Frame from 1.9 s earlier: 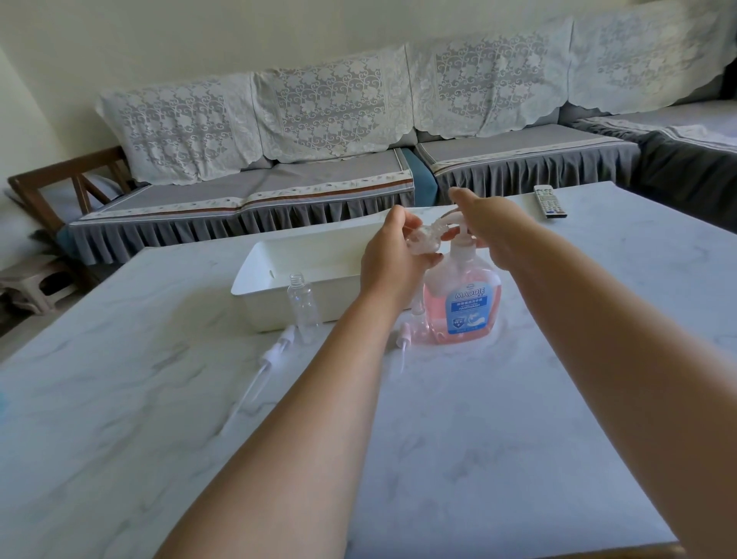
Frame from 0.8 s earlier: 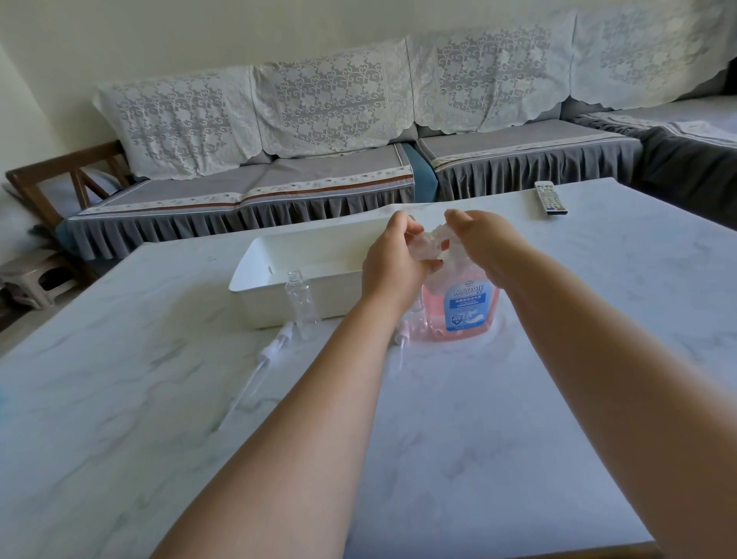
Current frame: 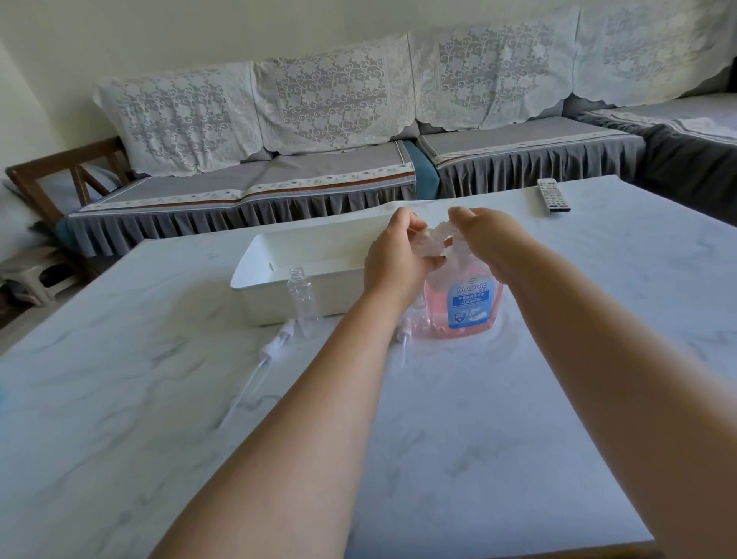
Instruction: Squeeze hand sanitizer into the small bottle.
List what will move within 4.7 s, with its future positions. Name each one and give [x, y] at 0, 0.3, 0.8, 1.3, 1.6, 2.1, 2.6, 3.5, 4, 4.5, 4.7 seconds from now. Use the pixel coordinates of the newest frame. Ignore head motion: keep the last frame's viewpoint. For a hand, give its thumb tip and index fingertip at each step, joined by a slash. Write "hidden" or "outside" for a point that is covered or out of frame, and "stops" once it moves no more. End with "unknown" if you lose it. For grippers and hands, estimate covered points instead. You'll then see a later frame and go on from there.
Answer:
small clear plastic bottle: [424, 243] [425, 232] [424, 243] [425, 234] [424, 241] [423, 236] [423, 235] [410, 262] [412, 265] [414, 276] [416, 271]
left hand: [443, 257]/[422, 232] [446, 244]/[423, 220] [439, 257]/[421, 234] [443, 248]/[421, 224] [442, 255]/[421, 230] [445, 251]/[422, 226] [443, 247]/[420, 223] [439, 245]/[431, 226] [439, 242]/[436, 229] [437, 241]/[441, 240] [438, 228]/[444, 231]
right hand: [453, 206]/[449, 227] [460, 188]/[456, 217] [452, 209]/[448, 228] [456, 203]/[448, 222] [454, 205]/[448, 223] [457, 205]/[446, 222] [452, 201]/[454, 221] [452, 199]/[458, 217] [452, 195]/[461, 217] [455, 207]/[452, 225] [452, 199]/[458, 216]

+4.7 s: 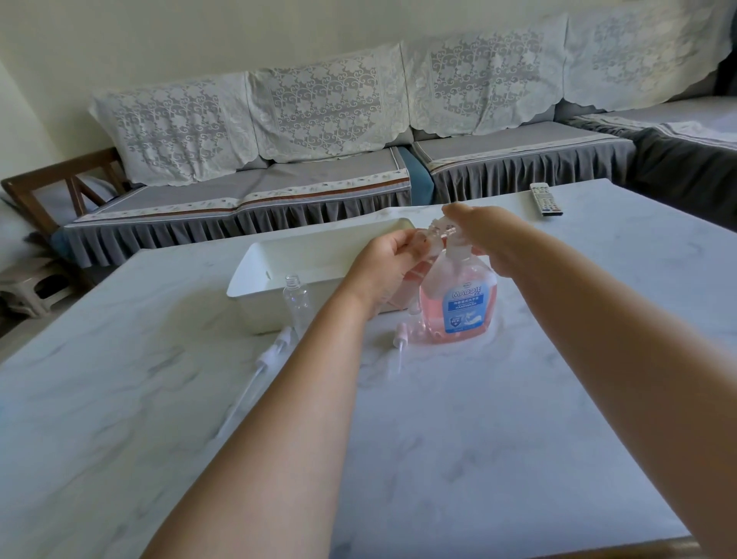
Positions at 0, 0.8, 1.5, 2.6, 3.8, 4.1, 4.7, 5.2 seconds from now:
small clear plastic bottle: [410, 277] [408, 276] [406, 276] [408, 282] [408, 275] [408, 282] [408, 275] [428, 246]
left hand: [431, 235]/[437, 237] [429, 231]/[435, 236] [429, 232]/[436, 237] [426, 242]/[433, 241] [430, 235]/[436, 230] [428, 247]/[434, 241] [427, 242]/[433, 235] [442, 252]/[444, 237]
right hand: [444, 206]/[451, 222] [444, 206]/[446, 225] [447, 208]/[444, 224] [447, 216]/[438, 229] [446, 204]/[442, 221] [447, 217]/[435, 227] [444, 208]/[434, 219] [443, 206]/[435, 219]

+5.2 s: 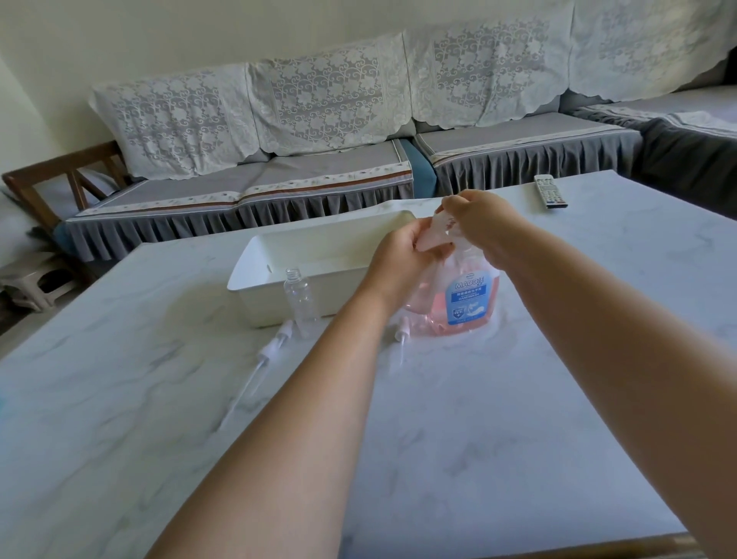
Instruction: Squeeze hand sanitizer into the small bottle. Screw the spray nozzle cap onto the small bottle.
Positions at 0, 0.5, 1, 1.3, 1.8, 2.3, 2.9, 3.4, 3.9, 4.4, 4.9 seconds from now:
small clear plastic bottle: [431, 237] [423, 240] [423, 233] [423, 236] [421, 237] [423, 232] [425, 231] [425, 235] [423, 240] [417, 252] [356, 283]
left hand: [445, 244]/[447, 228] [444, 252]/[422, 215] [444, 245]/[428, 212] [443, 247]/[427, 212] [445, 249]/[428, 215] [441, 243]/[432, 215] [446, 240]/[434, 212] [446, 245]/[436, 216] [445, 248]/[439, 222] [442, 238]/[426, 214] [370, 261]/[362, 248]
right hand: [446, 197]/[438, 210] [447, 206]/[441, 220] [447, 197]/[440, 213] [447, 200]/[440, 215] [449, 207]/[441, 223] [451, 194]/[441, 209] [449, 195]/[441, 210] [449, 202]/[441, 217] [450, 209]/[443, 223] [445, 163]/[444, 193] [388, 220]/[387, 221]

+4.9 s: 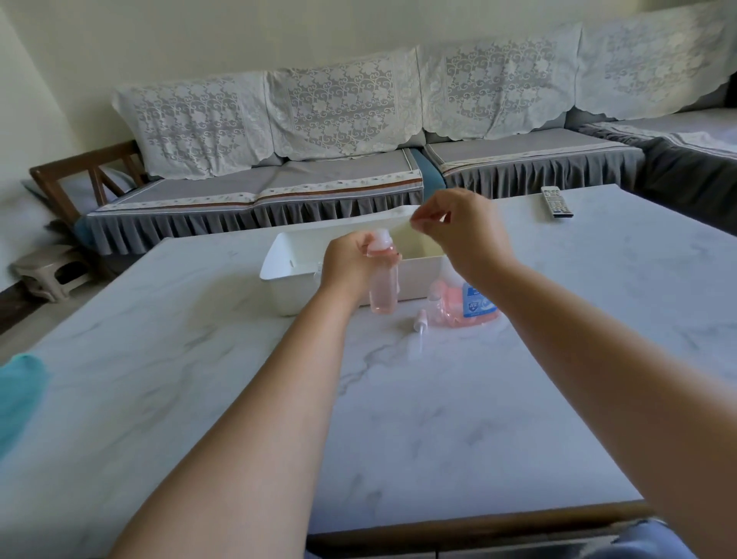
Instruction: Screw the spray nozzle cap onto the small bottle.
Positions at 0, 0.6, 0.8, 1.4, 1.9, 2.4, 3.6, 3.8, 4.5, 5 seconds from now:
small clear plastic bottle: [383, 274] [348, 306] [331, 300] [277, 306] [260, 307] [256, 307] [346, 303] [356, 304] [372, 310] [373, 310]
white spray nozzle cap with tube: [291, 343] [291, 343] [291, 343] [291, 343] [291, 347] [296, 353] [348, 233] [357, 252] [374, 270] [371, 268]
left hand: [398, 255]/[390, 243] [358, 294]/[351, 279] [341, 289]/[333, 272] [286, 290]/[272, 286] [264, 289]/[252, 281] [262, 287]/[246, 271] [363, 284]/[336, 257] [375, 284]/[344, 258] [386, 298]/[358, 272] [386, 295]/[356, 272]
right hand: [417, 218]/[417, 218] [397, 288]/[383, 285] [377, 299]/[362, 300] [308, 320]/[296, 310] [281, 338]/[294, 326] [284, 335]/[297, 323] [342, 238]/[354, 208] [352, 260]/[346, 248] [344, 269]/[383, 268] [355, 278]/[362, 262]

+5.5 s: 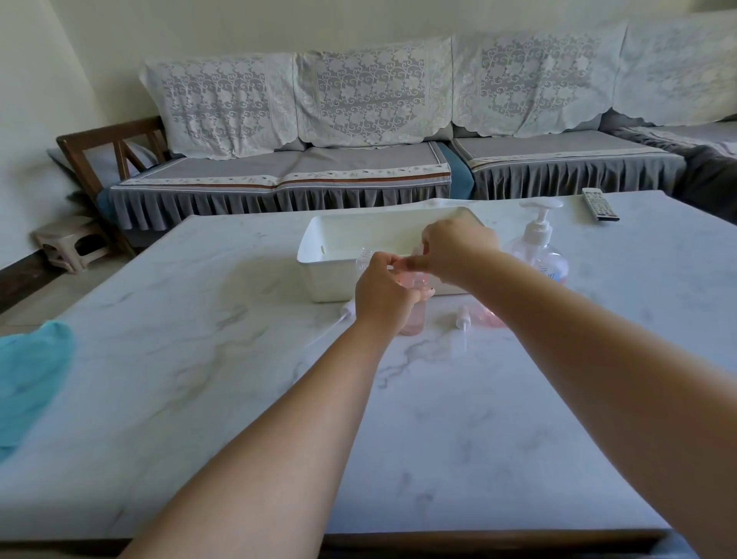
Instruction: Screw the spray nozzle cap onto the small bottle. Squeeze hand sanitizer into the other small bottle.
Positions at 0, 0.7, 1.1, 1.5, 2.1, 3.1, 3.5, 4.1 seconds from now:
small clear plastic bottle: [415, 305] [415, 305] [413, 302] [404, 290] [403, 284] stops
small clear plastic bottle: [363, 264] [363, 264] [363, 264] [363, 264] [366, 252] [503, 223] [504, 221] [500, 231]
white spray nozzle cap with tube: [419, 260] [415, 257] [411, 255] [405, 248] stops
left hand: [430, 289]/[400, 265] [432, 288]/[400, 262] [424, 279]/[397, 256] [341, 256]/[333, 258] [377, 253]/[350, 254] [508, 234]/[494, 209] [505, 236]/[498, 202] [507, 242]/[500, 208]
right hand: [390, 265]/[431, 254] [402, 268]/[413, 248] [402, 267]/[412, 256] [395, 259]/[409, 248] [406, 264]/[417, 240] [540, 180]/[520, 197] [538, 188]/[515, 204] [536, 205]/[510, 214]

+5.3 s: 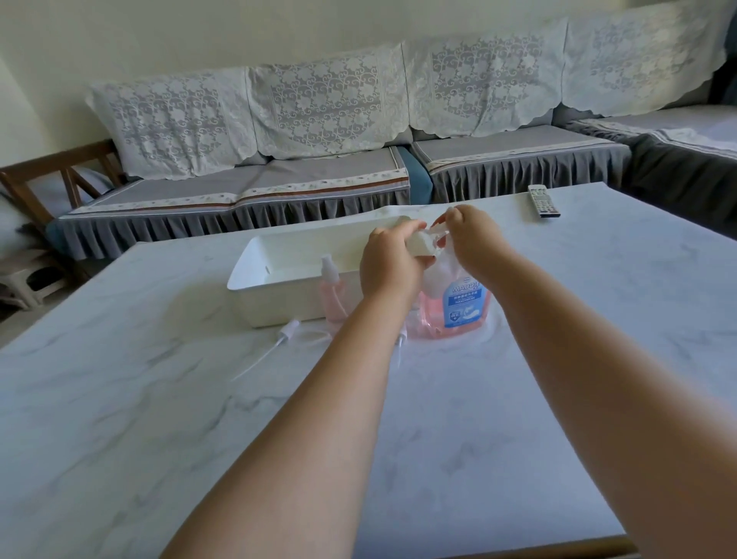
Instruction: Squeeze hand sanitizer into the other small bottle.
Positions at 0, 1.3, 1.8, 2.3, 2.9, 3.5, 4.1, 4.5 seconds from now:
right hand: [453, 209]/[436, 225] [447, 209]/[442, 224] [438, 214]/[451, 205] [441, 225]/[449, 202] [445, 199]/[439, 209] [449, 199]/[441, 214] [452, 206]/[438, 216] [450, 199]/[433, 212]

